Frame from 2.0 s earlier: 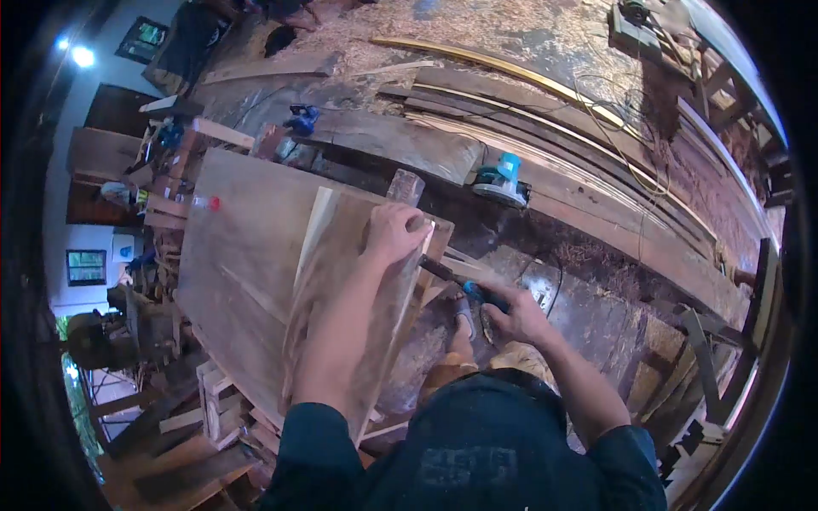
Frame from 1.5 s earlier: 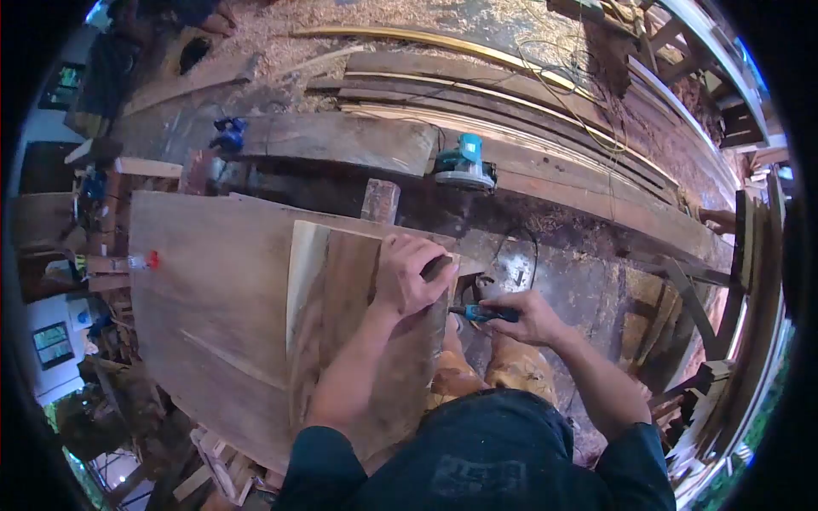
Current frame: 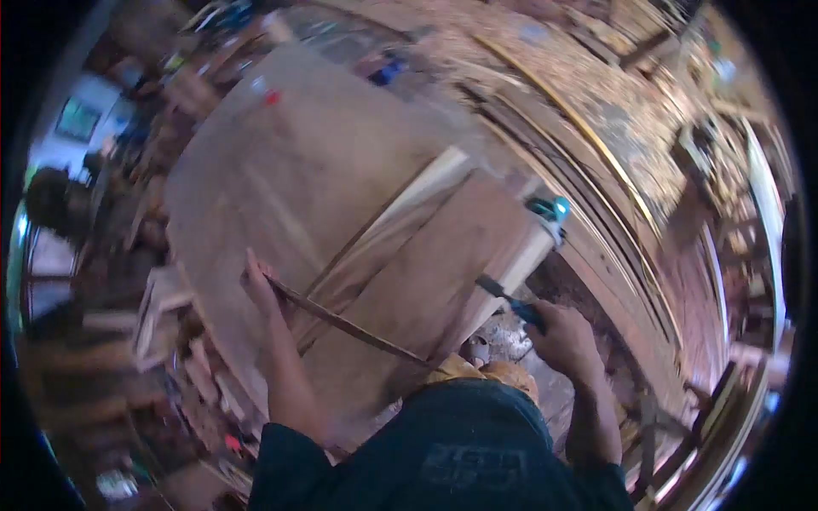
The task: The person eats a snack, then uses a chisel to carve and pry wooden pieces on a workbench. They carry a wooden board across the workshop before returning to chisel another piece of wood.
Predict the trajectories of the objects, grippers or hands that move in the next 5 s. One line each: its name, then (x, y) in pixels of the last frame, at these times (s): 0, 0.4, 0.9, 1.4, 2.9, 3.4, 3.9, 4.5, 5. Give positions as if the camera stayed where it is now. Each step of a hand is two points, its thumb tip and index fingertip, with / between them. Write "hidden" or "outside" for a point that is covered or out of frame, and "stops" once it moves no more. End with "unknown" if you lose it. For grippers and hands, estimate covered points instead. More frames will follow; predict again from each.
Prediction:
blue-handled chisel: (513, 303) (482, 361) (469, 373) (476, 368) (447, 408) (444, 397) (364, 412) (412, 401) (422, 375)
long thin wood strip: (351, 330) (261, 438) hidden hidden hidden hidden hidden hidden hidden
broad pointed reddish wood offcut: hidden hidden hidden hidden hidden hidden hidden (322, 401) (328, 380)
left hand: (244, 256)/(255, 273) (262, 473)/(267, 467) (271, 430)/(264, 429) (363, 307)/(330, 284) (376, 420)/(360, 375) (322, 363)/(290, 337) (312, 357)/(282, 335) (308, 406)/(309, 397) (308, 388)/(284, 342)
right hand: (531, 326)/(531, 309) (499, 385)/(497, 366) (481, 391)/(481, 375) (540, 362)/(515, 354) (460, 430)/(464, 415) (502, 402)/(486, 393) (369, 424)/(371, 403) (430, 424)/(433, 407) (435, 400)/(442, 389)

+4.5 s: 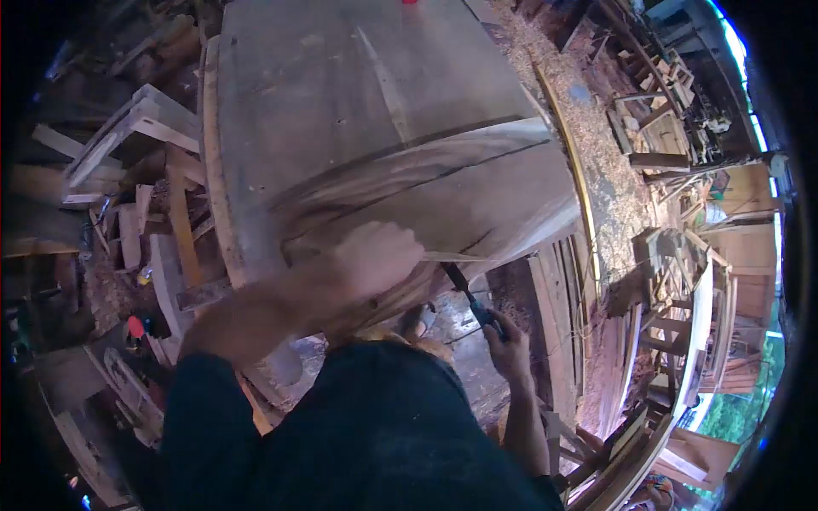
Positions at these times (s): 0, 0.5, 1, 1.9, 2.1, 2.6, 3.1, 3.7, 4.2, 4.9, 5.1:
blue-handled chisel: (473, 301) (476, 283) (478, 282) (521, 286) (524, 278) (542, 277) (551, 272) (562, 255) (555, 275) (551, 248) (550, 248)
broad pointed reddish wood offcut: (415, 262) (423, 242) (430, 237) (460, 249) (521, 110) (536, 226) (535, 223) (569, 168) (524, 186) (524, 260) (471, 265)
left hand: (394, 264)/(391, 256) (396, 244)/(387, 182) (391, 234)/(374, 192) (439, 266)/(395, 268) (497, 154)/(447, 165) (518, 266)/(499, 241) (542, 254)/(529, 243) (564, 215)/(552, 204) (506, 223)/(488, 186) (495, 289)/(491, 261) (446, 303)/(429, 282)
right hand: (489, 328)/(493, 312) (483, 311)/(486, 304) (480, 304)/(486, 304) (516, 307)/(517, 311) (522, 303)/(523, 305) (540, 303)/(544, 290) (549, 299)/(552, 285) (559, 271)/(560, 262) (552, 302)/(557, 290) (554, 272)/(556, 262) (554, 274)/(555, 263)

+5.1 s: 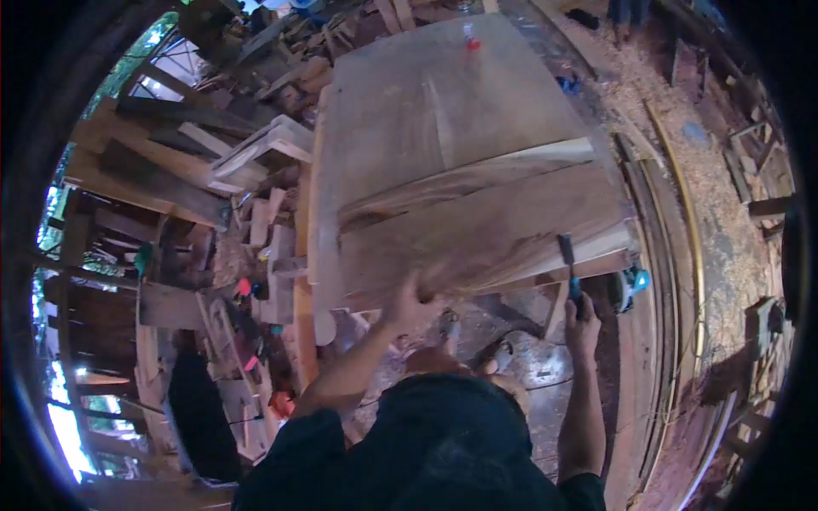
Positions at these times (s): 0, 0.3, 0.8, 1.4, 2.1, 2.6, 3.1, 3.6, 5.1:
blue-handled chisel: (571, 272) (531, 304) (418, 313) (429, 324) (370, 273) (396, 339) (417, 349) (352, 310) (355, 317)
broad pointed reddish wood offcut: (467, 271) (266, 283) hidden hidden hidden hidden hidden hidden hidden
left hand: (433, 298)/(422, 275) (286, 322)/(273, 313) (326, 241)/(315, 228) (372, 212)/(357, 197) (369, 209)/(355, 194) (367, 230)/(352, 215) (366, 232)/(351, 216) (365, 229)/(350, 213) (347, 282)/(350, 258)
right hand: (571, 302)/(579, 292) (533, 334)/(541, 320) (423, 342)/(436, 327) (456, 355)/(452, 346) (367, 276)/(388, 272) (395, 362)/(407, 355) (460, 382)/(447, 364) (358, 316)/(369, 316) (356, 337)/(369, 323)

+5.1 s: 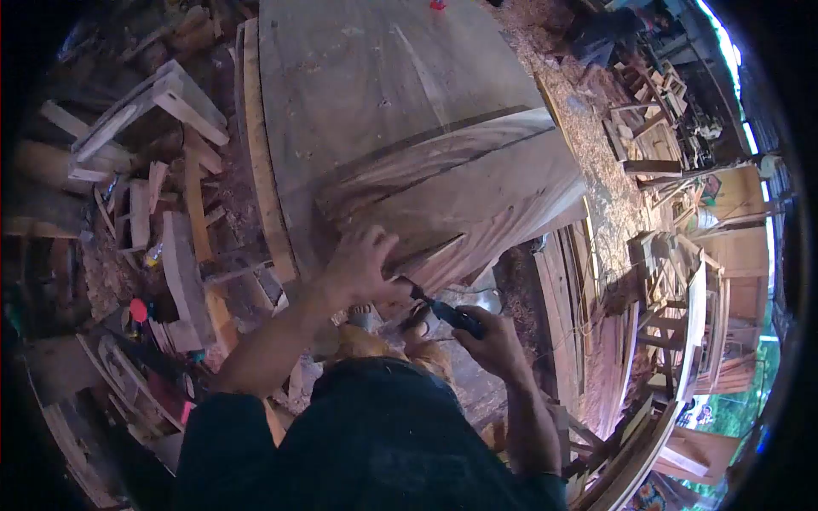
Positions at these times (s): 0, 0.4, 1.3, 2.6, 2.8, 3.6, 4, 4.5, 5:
blue-handled chisel: (438, 308) (477, 285) (420, 321) (559, 245) (564, 242) (563, 216) (571, 210) (580, 205) (586, 202)
left hand: (400, 267)/(391, 234) (386, 250)/(386, 244) (387, 204)/(354, 171) (401, 211)/(382, 181) (409, 208)/(390, 183) (539, 155)/(523, 135) (537, 156)/(523, 136) (563, 164)/(549, 154) (565, 176)/(554, 172)
right hand: (460, 330)/(462, 309) (493, 310)/(497, 290) (479, 337)/(462, 329) (566, 267)/(563, 263) (574, 261)/(575, 257) (571, 233)/(570, 233) (580, 225)/(579, 230) (588, 224)/(588, 230) (593, 218)/(589, 224)

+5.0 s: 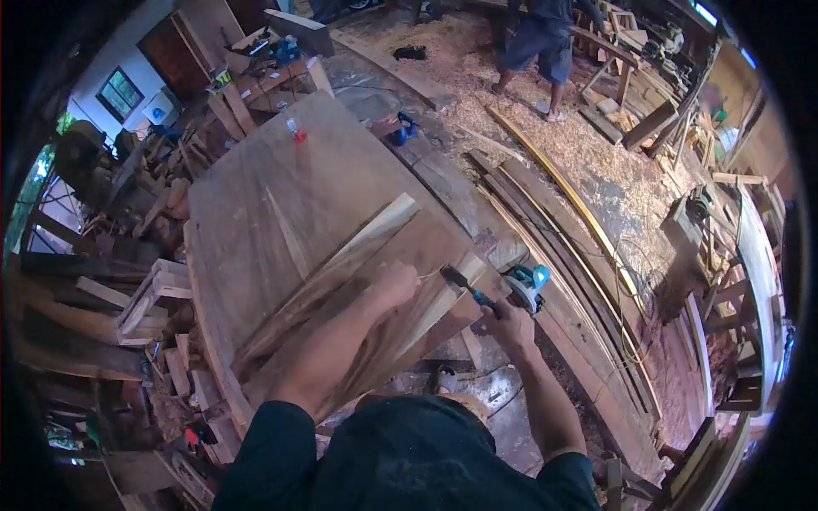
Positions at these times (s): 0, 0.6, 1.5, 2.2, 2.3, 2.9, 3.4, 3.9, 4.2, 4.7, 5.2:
blue-handled chisel: (473, 291) (484, 278) (477, 294) (396, 313) (391, 312) (305, 254) (288, 296) (355, 341) (396, 333) (408, 266) (437, 290)
wide brown wooden board with pale edges: (371, 304) (371, 304) (371, 304) (371, 304) (367, 325) (297, 303) (225, 282) (206, 219) (211, 213) stops
left hand: (419, 283)/(408, 284) (429, 271)/(417, 275) (453, 249)/(448, 267) (209, 375)/(200, 379) (229, 366)/(217, 364) (238, 391)/(217, 388) (244, 360)/(227, 363) (206, 281)/(195, 280) (314, 318)/(303, 293) (377, 328)/(368, 298) (456, 319)/(445, 288)
right hand: (484, 310)/(492, 313) (494, 295)/(502, 299) (477, 305)/(480, 311) (394, 344)/(403, 333) (389, 345)/(398, 336) (307, 282)/(314, 273) (298, 314)/(299, 299) (361, 363)/(370, 351) (390, 357)/(406, 350) (421, 312)/(430, 286) (558, 475)/(556, 475)

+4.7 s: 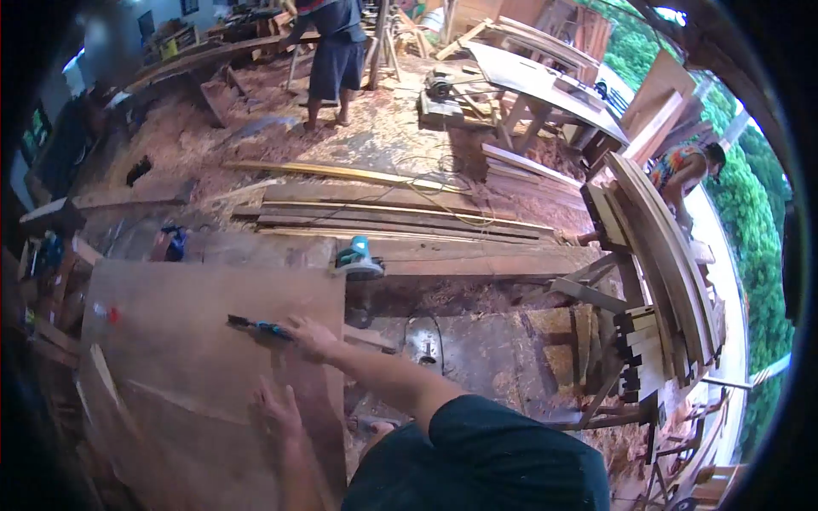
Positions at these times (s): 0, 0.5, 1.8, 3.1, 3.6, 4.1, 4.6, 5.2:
blue-handled chisel: (259, 327) (291, 320) hidden hidden hidden hidden hidden hidden
left hand: (289, 389)/(260, 377) (325, 324)/(296, 313) (471, 199)/(466, 197) (552, 132)/(546, 135) (594, 122)/(592, 123) (620, 125)/(617, 122) (619, 130)/(616, 124) (620, 135)/(612, 129)
right hand: (301, 346)/(286, 324) (527, 329)/(527, 331) (543, 206)/(543, 214) (562, 161)/(560, 166) (601, 172)/(599, 175) (624, 170)/(622, 174) (645, 166)/(644, 169) (641, 142)/(640, 144)

